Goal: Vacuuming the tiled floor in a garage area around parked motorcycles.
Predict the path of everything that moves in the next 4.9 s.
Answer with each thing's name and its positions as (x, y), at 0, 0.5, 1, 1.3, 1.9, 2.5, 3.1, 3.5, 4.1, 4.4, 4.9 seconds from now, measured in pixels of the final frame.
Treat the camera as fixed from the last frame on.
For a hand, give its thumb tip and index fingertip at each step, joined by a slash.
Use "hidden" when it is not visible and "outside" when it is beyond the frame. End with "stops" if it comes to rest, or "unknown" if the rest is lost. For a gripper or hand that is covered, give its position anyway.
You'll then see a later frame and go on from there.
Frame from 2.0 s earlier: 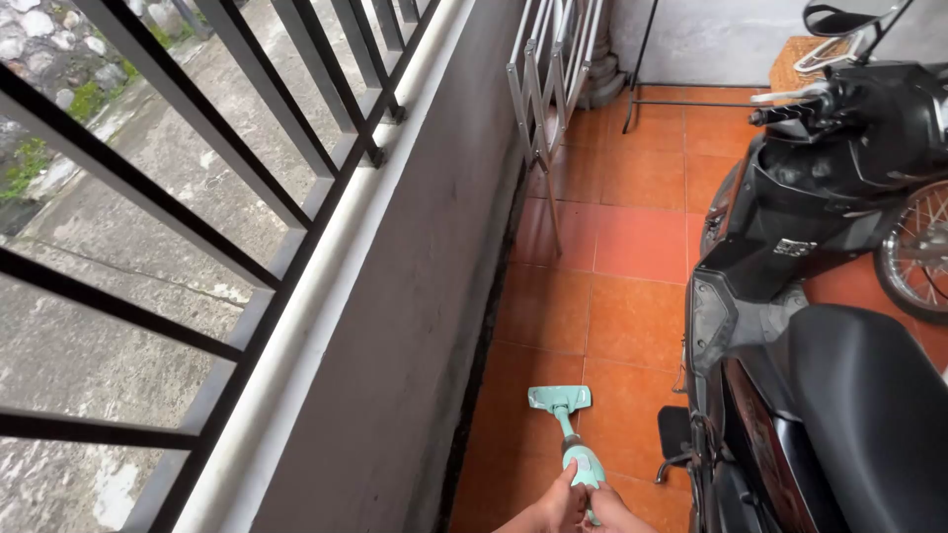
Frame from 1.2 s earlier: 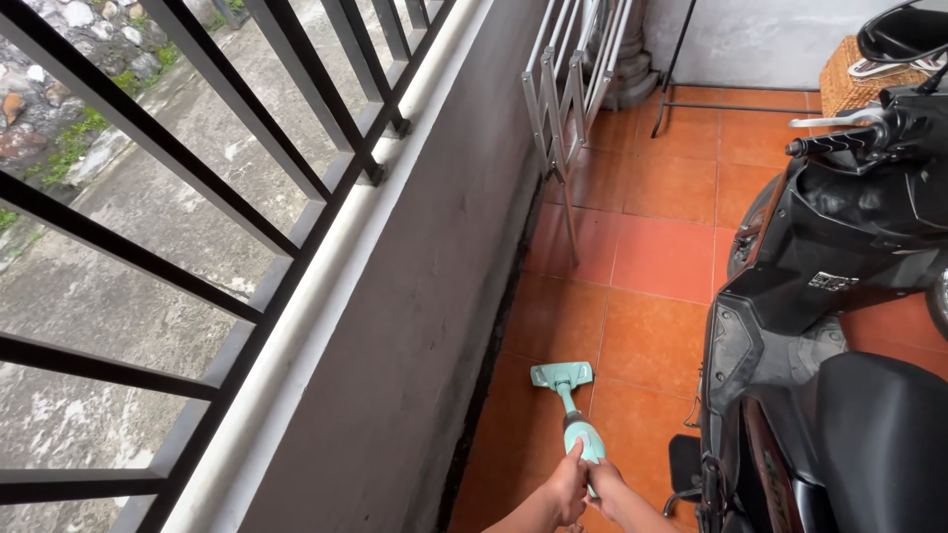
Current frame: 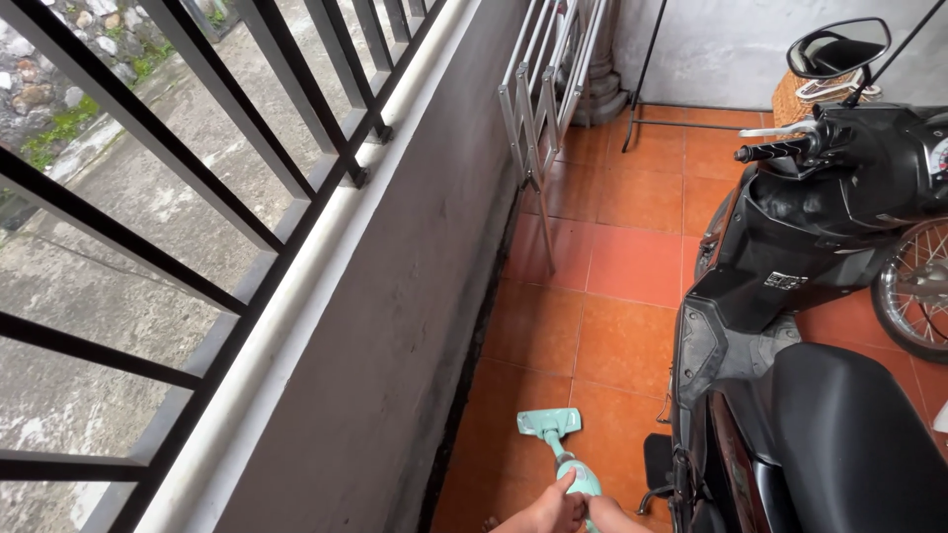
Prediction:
mint green stick vacuum cleaner: (564, 459) (539, 484) (522, 462) (531, 438) (557, 398) (576, 368) (581, 357) (572, 369) (563, 383) (564, 377) (562, 371)
left hand: (576, 467)/(606, 501) (550, 487)/(576, 532) (524, 470)/(535, 498) (529, 463)/(543, 487) (549, 426)/(564, 449) (580, 400)/(582, 426) (589, 386)/(586, 408) (584, 395)/(576, 417) (579, 392)/(567, 419) (581, 394)/(580, 419) (568, 378)/(577, 397)

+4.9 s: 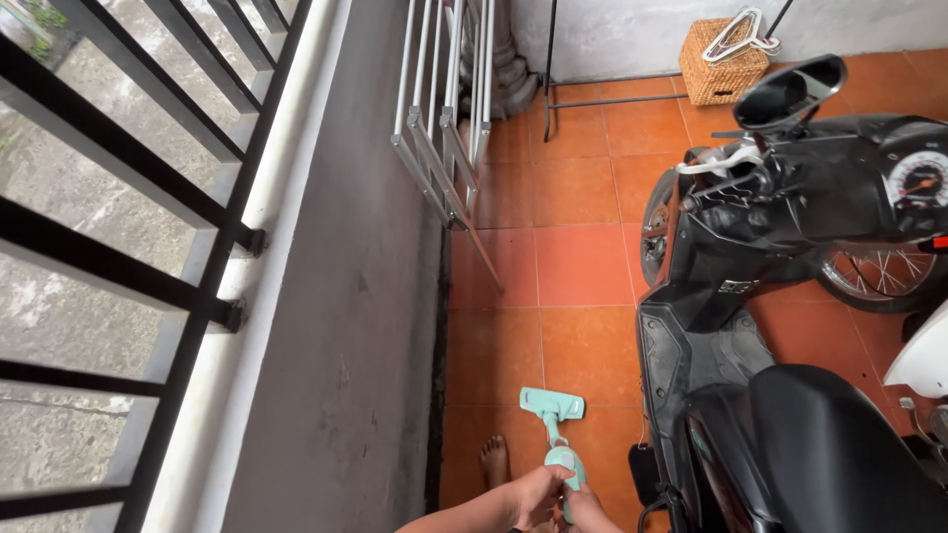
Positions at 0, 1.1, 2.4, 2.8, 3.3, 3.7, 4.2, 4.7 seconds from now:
mint green stick vacuum cleaner: (557, 444) (552, 389) (582, 324) (580, 309) (578, 313) (573, 349) (558, 387) (553, 406)
left hand: (571, 472)/(583, 487) (559, 415)/(567, 433) (596, 345)/(599, 369) (593, 327)/(596, 351) (587, 329)/(587, 351) (576, 364)/(577, 384) (562, 403)/(575, 430) (558, 420)/(576, 442)
right hand: (563, 480)/(556, 479) (558, 428)/(550, 429) (590, 368)/(584, 374) (589, 353)/(586, 357) (589, 354)/(584, 358) (582, 390)/(578, 395) (565, 424)/(552, 430) (558, 452)/(549, 456)

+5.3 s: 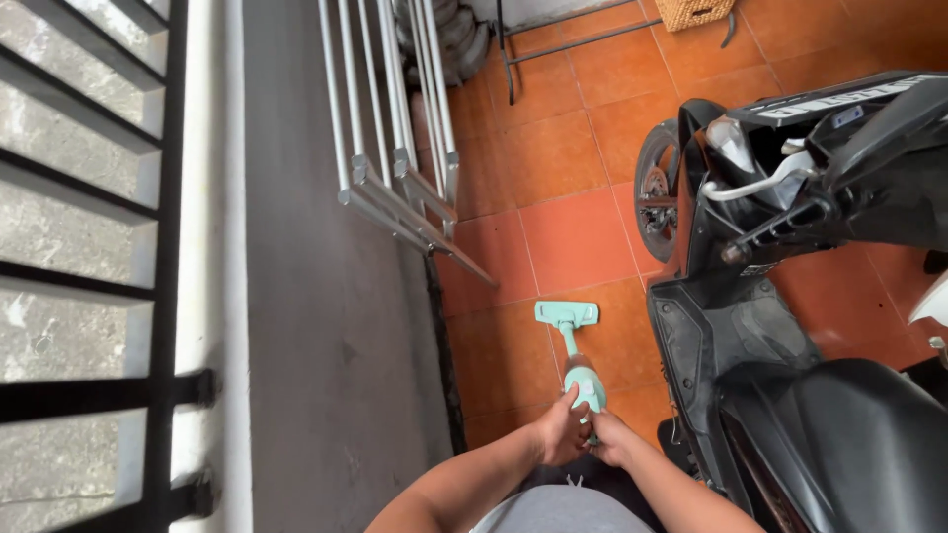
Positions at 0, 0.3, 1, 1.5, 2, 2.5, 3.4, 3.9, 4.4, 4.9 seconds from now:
mint green stick vacuum cleaner: (578, 363) (586, 325) (580, 278) (565, 230) (560, 178) (568, 140) (585, 93) (578, 58) (578, 30) (569, 28)
left hand: (575, 382)/(596, 403) (586, 343)/(604, 365) (579, 284)/(591, 310) (561, 227)/(575, 256) (555, 167)/(567, 197) (556, 129)/(572, 160) (565, 67)/(578, 96) (571, 52)/(577, 85) (568, 12)/(570, 48) (566, 12)/(554, 47)
right hand: (586, 407)/(579, 412) (600, 370)/(590, 374) (592, 319)/(585, 324) (577, 269)/(571, 274) (570, 214)/(564, 220) (571, 178)/(568, 184) (591, 119)/(590, 130) (581, 95)/(581, 108) (574, 69)/(572, 82) (549, 51)/(542, 61)

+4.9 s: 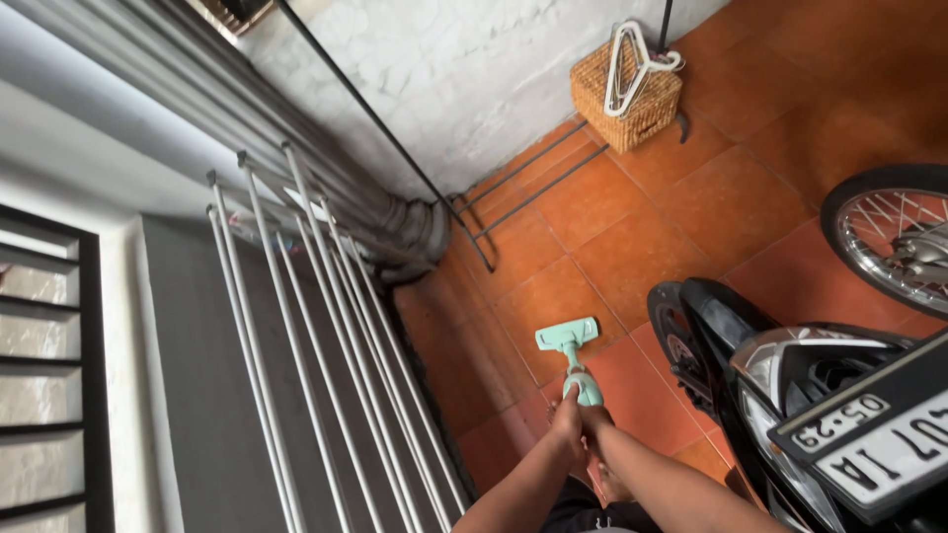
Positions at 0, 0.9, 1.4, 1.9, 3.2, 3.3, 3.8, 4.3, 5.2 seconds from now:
mint green stick vacuum cleaner: (576, 372) (532, 305) (530, 274) (537, 244) (565, 198) (563, 205) (559, 211) (565, 223) (568, 191)
left hand: (571, 384)/(569, 402) (526, 302)/(548, 329) (522, 268)/(538, 291) (524, 249)/(545, 271) (554, 193)/(558, 219) (553, 199)/(558, 227) (553, 198)/(561, 230) (553, 219)/(570, 249) (539, 180)/(553, 209)
right hand: (563, 398)/(559, 408) (541, 327)/(541, 339) (522, 312)/(523, 325) unknown

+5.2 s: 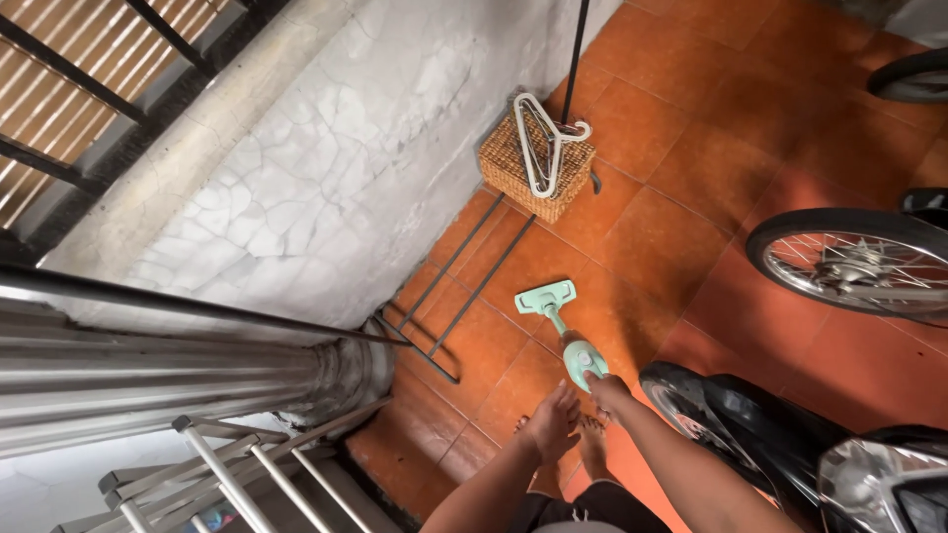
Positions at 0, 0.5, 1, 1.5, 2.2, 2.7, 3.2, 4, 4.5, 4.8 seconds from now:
mint green stick vacuum cleaner: (572, 341) (565, 364) (551, 343) (566, 272) (603, 175) (620, 135) (636, 115) (704, 71) (742, 51) (734, 76)
left hand: (562, 380)/(578, 389) (569, 378)/(581, 396) (532, 355)/(554, 369) (540, 279)/(558, 293) (576, 175)/(596, 194) (599, 137)/(610, 158) (603, 154)/(598, 155) (672, 78)/(706, 92) (733, 40)/(738, 90) (732, 50)/(744, 104)
right hand: (585, 370)/(588, 389) (579, 395)/(570, 405) (546, 373)/(535, 381) (556, 307)/(540, 314) (588, 214)/(572, 227) (608, 179)/(589, 189) (622, 148)/(604, 158) (693, 113)/(674, 124) (731, 88)/(714, 101) (723, 112)/(706, 125)

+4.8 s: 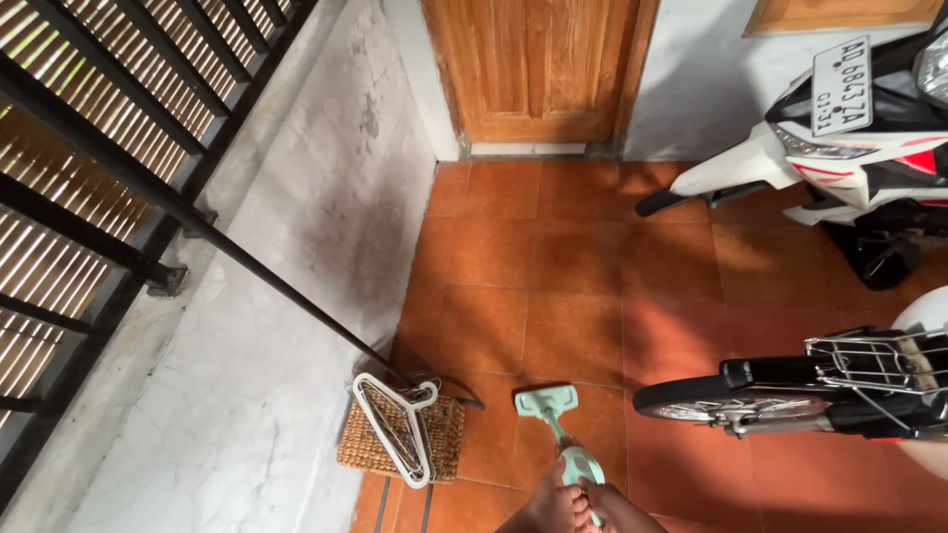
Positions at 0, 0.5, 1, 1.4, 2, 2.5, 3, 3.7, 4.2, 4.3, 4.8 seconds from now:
mint green stick vacuum cleaner: (570, 447) (575, 470) (573, 426) (576, 393) (596, 365) (591, 347) (568, 312) (536, 285) stops
left hand: (559, 454)/(596, 490) (525, 467)/(580, 478) (565, 427)/(609, 464) (572, 392)/(609, 430) (597, 350)/(643, 382) (596, 341)/(642, 365) (576, 319)/(613, 338) (540, 287)/(571, 300) (545, 282)/(578, 296) (547, 282)/(582, 293) (550, 287)/(586, 298)
right hand: (577, 476)/(569, 494) (586, 498)/(575, 504) (595, 464)/(592, 482) (600, 426)/(598, 443) (628, 398)/(620, 408) (629, 380)/(625, 390) (604, 334)/(611, 349) (569, 301)/(572, 312) (573, 303)/(575, 316) stops

